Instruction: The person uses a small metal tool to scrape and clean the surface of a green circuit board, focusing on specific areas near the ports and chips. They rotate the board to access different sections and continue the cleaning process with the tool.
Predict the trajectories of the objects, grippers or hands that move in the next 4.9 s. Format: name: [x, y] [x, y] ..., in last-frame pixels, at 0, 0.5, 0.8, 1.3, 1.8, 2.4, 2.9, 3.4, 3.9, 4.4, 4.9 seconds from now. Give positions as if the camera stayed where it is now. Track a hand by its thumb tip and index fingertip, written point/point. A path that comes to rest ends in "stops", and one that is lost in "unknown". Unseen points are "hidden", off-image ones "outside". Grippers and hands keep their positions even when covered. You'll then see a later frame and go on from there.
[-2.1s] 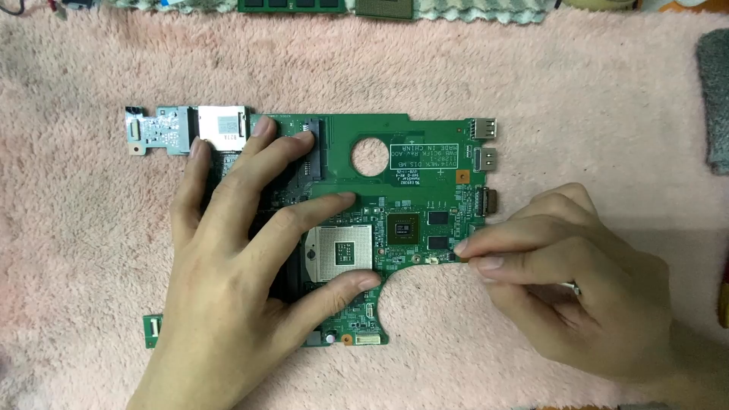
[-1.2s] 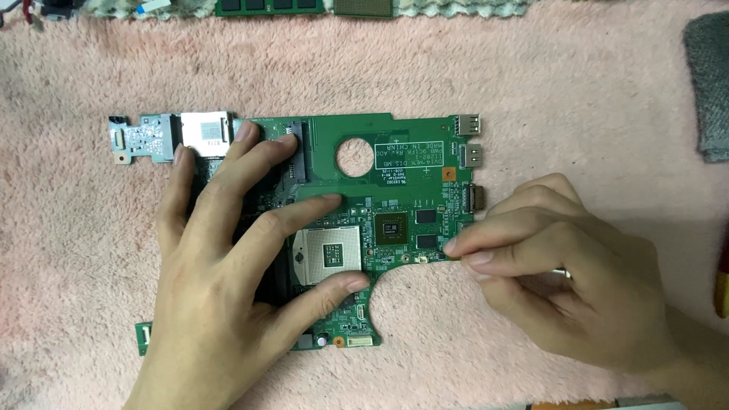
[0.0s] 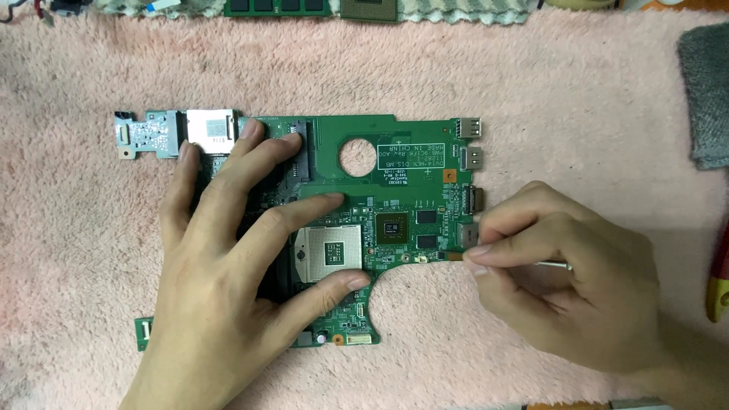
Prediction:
green circuit board: [312, 223] [311, 224] [311, 224] [312, 223] [312, 224] [307, 225] [309, 225] [307, 225] [306, 226] [305, 226] [302, 235]
thin metal tool: [505, 261] [506, 266] [501, 269] [501, 274] [503, 281] [501, 268] [505, 271] [501, 270] [497, 278] [495, 278] [483, 282]
right hand: [477, 261]/[483, 262] [470, 267]/[481, 264] [469, 267]/[479, 273] [467, 272]/[480, 279] [477, 282]/[484, 285] [474, 268]/[479, 274] [475, 266]/[485, 278] [474, 263]/[487, 279] [467, 266]/[482, 281] [467, 267]/[487, 289] [458, 267]/[485, 297]

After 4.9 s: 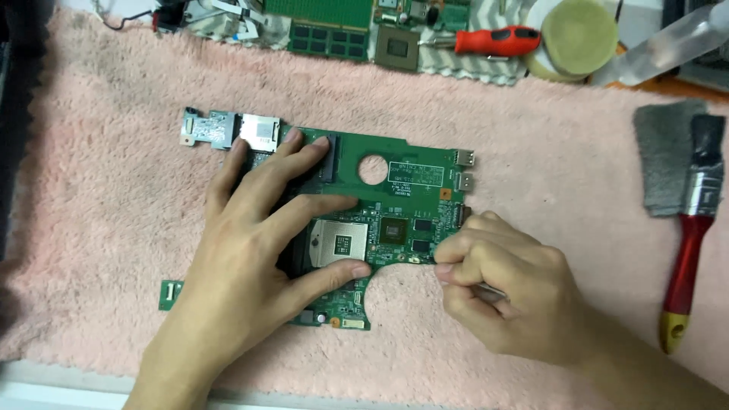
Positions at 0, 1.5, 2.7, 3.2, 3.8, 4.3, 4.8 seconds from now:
thin metal tool: [467, 279] [482, 273] stops
left hand: [368, 271]/[354, 199] [369, 265]/[337, 218] stops
right hand: [448, 267]/[468, 290] [454, 268]/[474, 279] [453, 268]/[471, 278] [455, 269]/[471, 279] [459, 267]/[473, 276] [459, 267]/[477, 276] [458, 266]/[471, 278]

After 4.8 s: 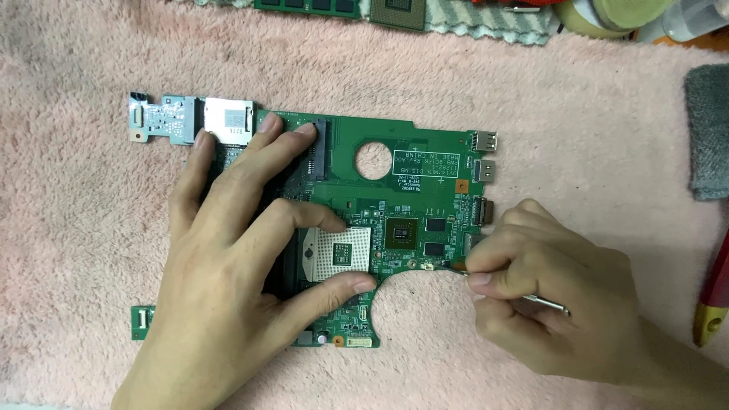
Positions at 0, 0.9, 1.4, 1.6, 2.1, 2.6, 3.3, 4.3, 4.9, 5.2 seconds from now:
right hand: [475, 274]/[494, 294] [467, 278]/[496, 300] [475, 283]/[502, 299] [475, 277]/[500, 299] [469, 277]/[500, 301] [477, 275]/[497, 295] [476, 278]/[498, 298] [475, 279]/[502, 299] [479, 281]/[509, 299] [481, 282]/[509, 298]

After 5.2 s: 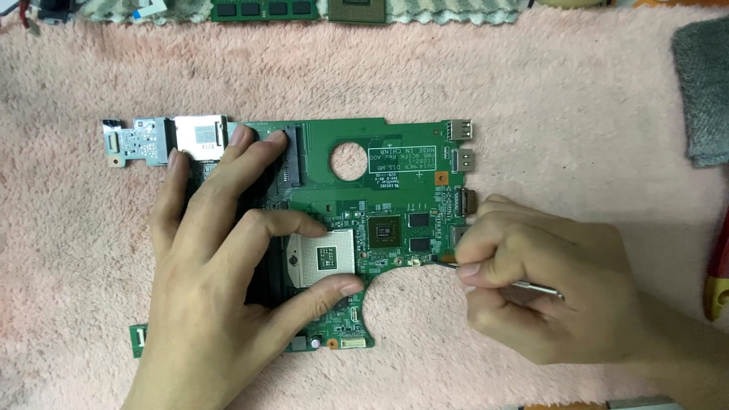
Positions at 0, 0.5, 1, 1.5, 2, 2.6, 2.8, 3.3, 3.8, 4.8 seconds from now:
thin metal tool: [499, 279] [497, 276] [500, 279] [501, 276] [501, 278] [490, 273] [492, 264] [502, 273] [514, 199] [485, 250]
right hand: [467, 273]/[493, 287] [466, 266]/[487, 288] [466, 268]/[492, 287] [471, 266]/[485, 283] [470, 266]/[489, 288] [474, 271]/[473, 284] [479, 272]/[478, 279] [468, 268]/[491, 285] [491, 227]/[466, 187] [450, 268]/[453, 254]

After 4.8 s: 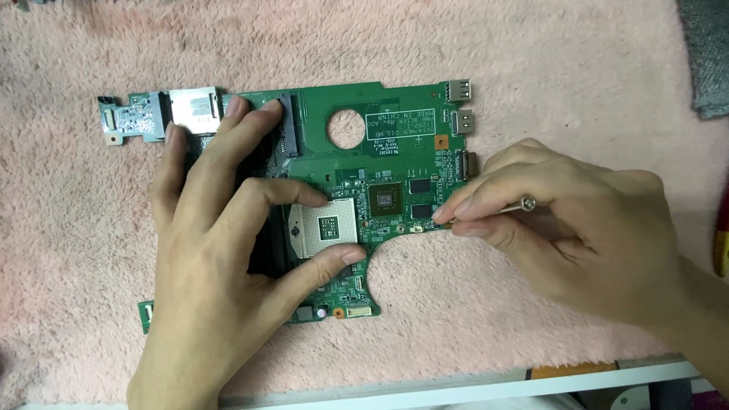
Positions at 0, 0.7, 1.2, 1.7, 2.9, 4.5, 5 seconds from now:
thin metal tool: [490, 213] [488, 234] [489, 230] [489, 239] [509, 248] [559, 216] [526, 220]
right hand: [455, 234]/[457, 219] [459, 243]/[458, 235] [458, 234]/[458, 237] [467, 235]/[460, 245] [464, 249]/[482, 254] [500, 226]/[535, 216] [479, 231]/[497, 234]

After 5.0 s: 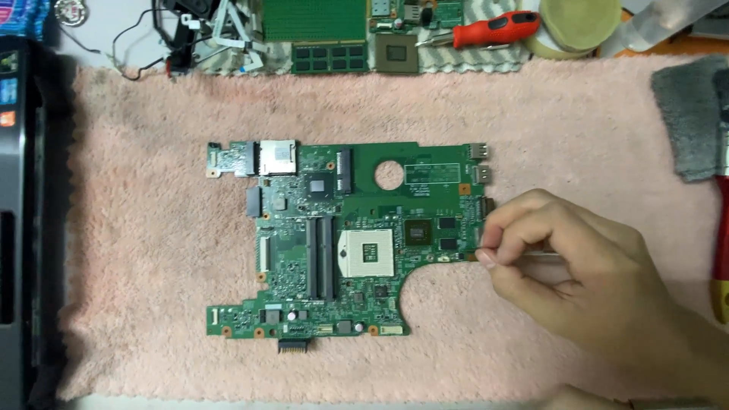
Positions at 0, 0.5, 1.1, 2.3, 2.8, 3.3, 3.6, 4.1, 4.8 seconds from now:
green circuit board: [352, 231] [352, 231] [350, 233] [358, 234] [358, 234] [358, 234] [369, 239] [378, 235] [399, 203]
thin metal tool: [530, 254] [528, 260] [535, 254] [498, 395] outside outside outside outside [609, 314]
right hand: [491, 263]/[507, 264] [488, 261]/[513, 271] [495, 262]/[520, 267] [427, 386]/[369, 382] outside outside outside outside outside

